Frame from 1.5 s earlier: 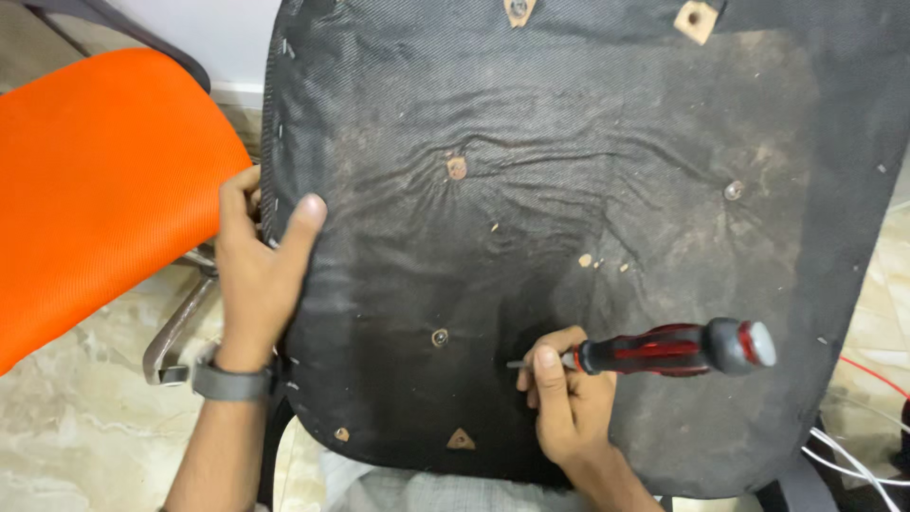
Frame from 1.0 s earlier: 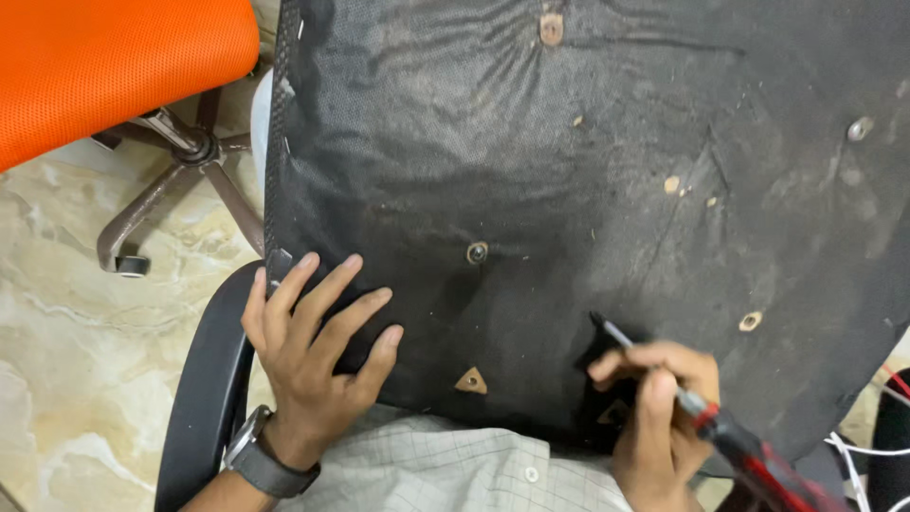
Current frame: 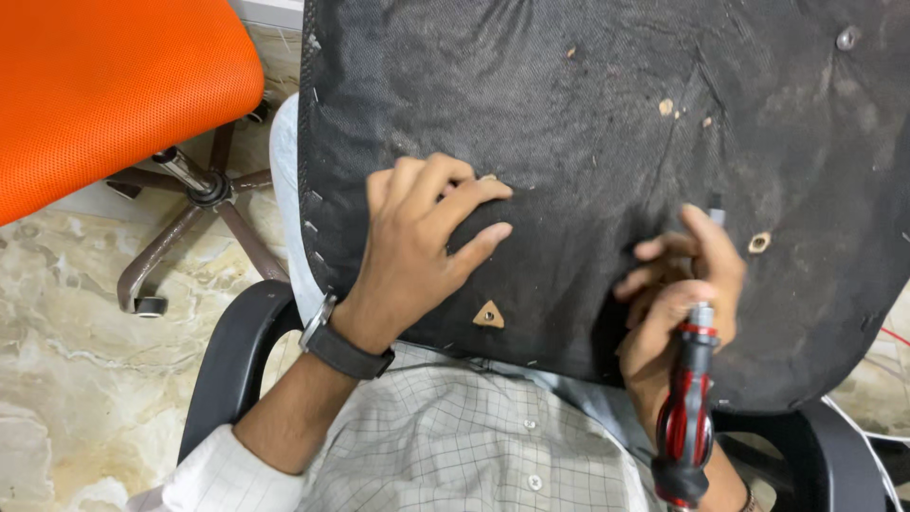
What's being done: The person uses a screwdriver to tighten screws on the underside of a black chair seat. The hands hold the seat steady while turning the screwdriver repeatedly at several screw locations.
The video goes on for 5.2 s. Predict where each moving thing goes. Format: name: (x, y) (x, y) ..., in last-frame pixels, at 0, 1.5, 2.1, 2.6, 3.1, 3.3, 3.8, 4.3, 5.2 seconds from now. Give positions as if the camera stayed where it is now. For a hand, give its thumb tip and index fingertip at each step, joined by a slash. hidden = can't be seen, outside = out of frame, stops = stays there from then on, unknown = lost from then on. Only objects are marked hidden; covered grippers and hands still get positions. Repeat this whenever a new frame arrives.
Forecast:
red and black screwdriver: (692, 377) (650, 310) (701, 312) (656, 280) (631, 227) (624, 217) (611, 153) (719, 68) (708, 75)
black chair seat: (597, 164) (577, 129) (614, 132) (634, 137) (623, 131) (623, 133) (632, 136) (642, 140) (582, 138)
left hand: (507, 235)/(501, 199) (511, 233)/(511, 207) (506, 222)/(488, 170) (493, 216)/(496, 181) (489, 201)/(493, 184) (490, 203)/(487, 186) (490, 201)/(484, 187) (419, 159)/(352, 103) (282, 97)/(309, 101)
right hand: (701, 279)/(700, 202) (591, 229)/(552, 222) (580, 223)/(533, 228) (524, 204)/(503, 214) (499, 187)/(506, 198) (496, 178)/(504, 190) (496, 157)/(502, 189) (597, 148)/(573, 194) (640, 166)/(622, 211)

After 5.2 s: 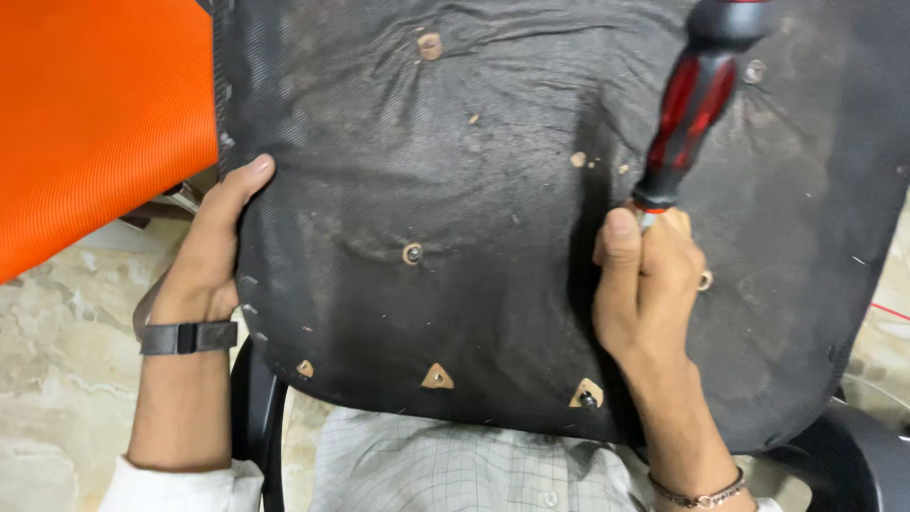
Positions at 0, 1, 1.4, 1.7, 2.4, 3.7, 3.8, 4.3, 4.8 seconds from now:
red and black screwdriver: (685, 121) (620, 139) (561, 331) (477, 360) (446, 339) (387, 283) (385, 309) (506, 252) (545, 259)
black chair seat: (562, 185) (608, 195) (597, 198) (605, 200) (597, 202) (606, 198) stops
small metal screw: (414, 253) (456, 253) (444, 261) hidden hidden hidden hidden hidden hidden
left hand: (261, 164)/(293, 159) (470, 298)/(460, 257) (462, 268)/(461, 244) (461, 275)/(449, 247) (461, 271)/(448, 260) (451, 270)/(439, 268) (455, 276)/(441, 274) (458, 260)/(447, 258) (459, 261)/(450, 257)
right hand: (620, 216)/(608, 258) (551, 249)/(555, 260) (456, 272)/(469, 269) (437, 287)/(455, 279) (447, 270)/(470, 261) (444, 267)/(454, 247) (444, 270)/(457, 253) (459, 255)/(455, 240) (467, 259)/(464, 243)

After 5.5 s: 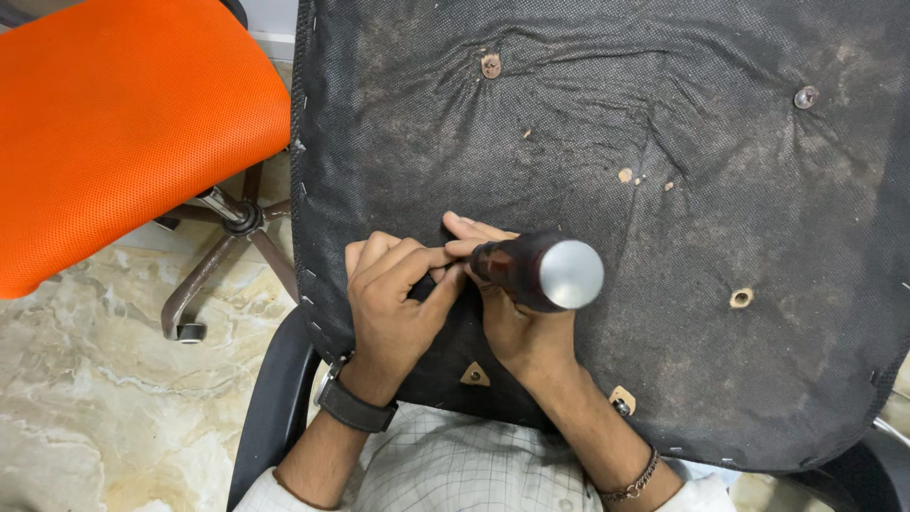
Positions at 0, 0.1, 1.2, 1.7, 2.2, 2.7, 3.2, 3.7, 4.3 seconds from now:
red and black screwdriver: (523, 267) (513, 257) (552, 241) (565, 256) (560, 262) (555, 232) (606, 259) (625, 267) (626, 255)
right hand: (467, 258)/(459, 245) (463, 260)/(459, 243) (477, 251)/(467, 243) (479, 256)/(476, 245) (473, 258)/(489, 240) (471, 257)/(464, 249) (501, 250)/(499, 249) (506, 249)/(500, 249) (501, 253)/(490, 250)

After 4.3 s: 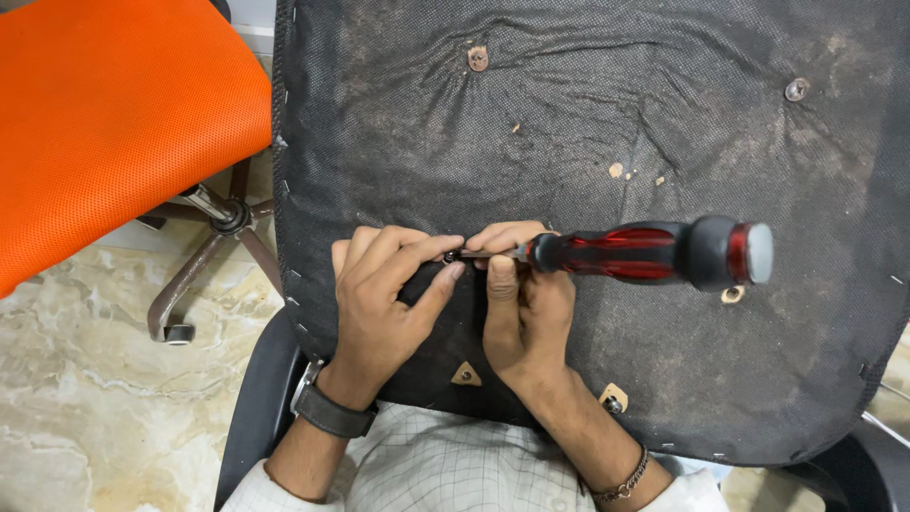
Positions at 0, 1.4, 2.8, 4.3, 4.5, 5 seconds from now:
red and black screwdriver: (619, 253) (568, 301) (487, 239) (499, 270) (545, 276) (524, 267)
left hand: (460, 269)/(456, 243) (460, 266)/(446, 254) stops
right hand: (492, 251)/(481, 248) (454, 262)/(468, 248) (457, 254)/(452, 234) (450, 261)/(446, 235) (456, 258)/(464, 246) (456, 262)/(466, 251)

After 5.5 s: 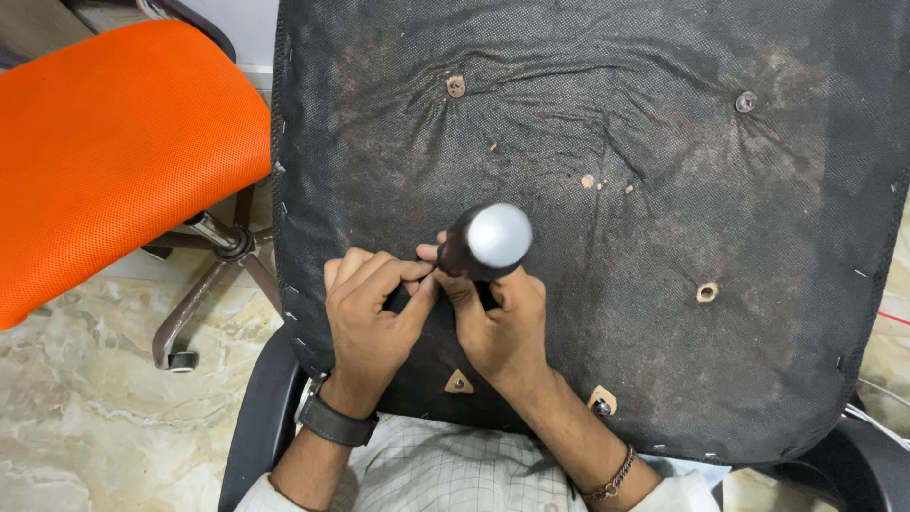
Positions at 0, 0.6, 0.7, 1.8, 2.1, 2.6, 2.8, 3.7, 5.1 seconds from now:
red and black screwdriver: (478, 245) (464, 295) (467, 295) (499, 267) (487, 303) (491, 300) (504, 299) (470, 332) (518, 270)
right hand: (440, 266)/(439, 245) (426, 280)/(444, 261) (429, 276)/(450, 259) (443, 272)/(438, 265) (435, 284)/(439, 271) (434, 281)/(439, 268) (437, 277)/(433, 268) (432, 291)/(431, 271) (440, 275)/(438, 252)

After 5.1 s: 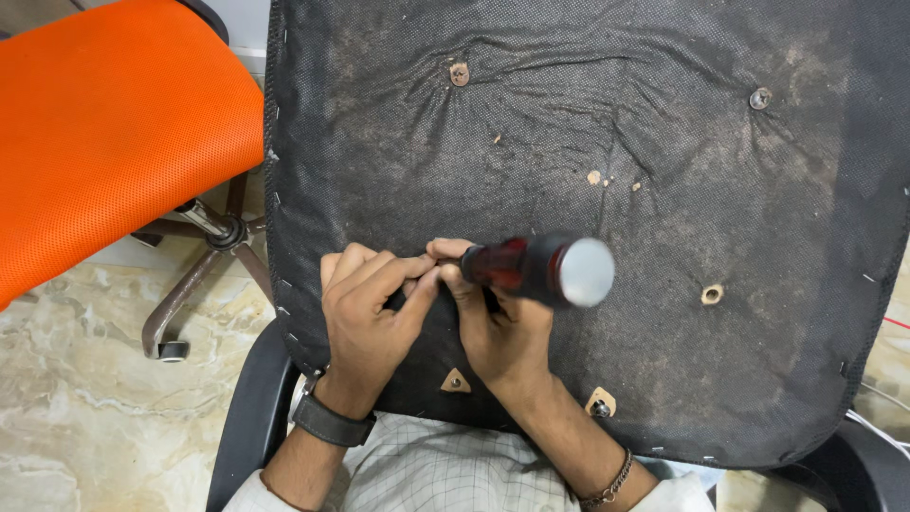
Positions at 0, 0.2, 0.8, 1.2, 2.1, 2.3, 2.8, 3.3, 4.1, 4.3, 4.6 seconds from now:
red and black screwdriver: (523, 267) (532, 286) (567, 298) (528, 296) (515, 259) (521, 276) (505, 298) (454, 318) (483, 295) (459, 287) (485, 321)
right hand: (443, 270)/(441, 247) (446, 272)/(455, 255) (450, 268)/(459, 257) (437, 277)/(439, 255) (443, 266)/(446, 256) (444, 272)/(447, 262) (438, 281)/(449, 262) (416, 312)/(437, 254) (437, 275)/(433, 250) (431, 282)/(427, 253) (437, 281)/(450, 254)

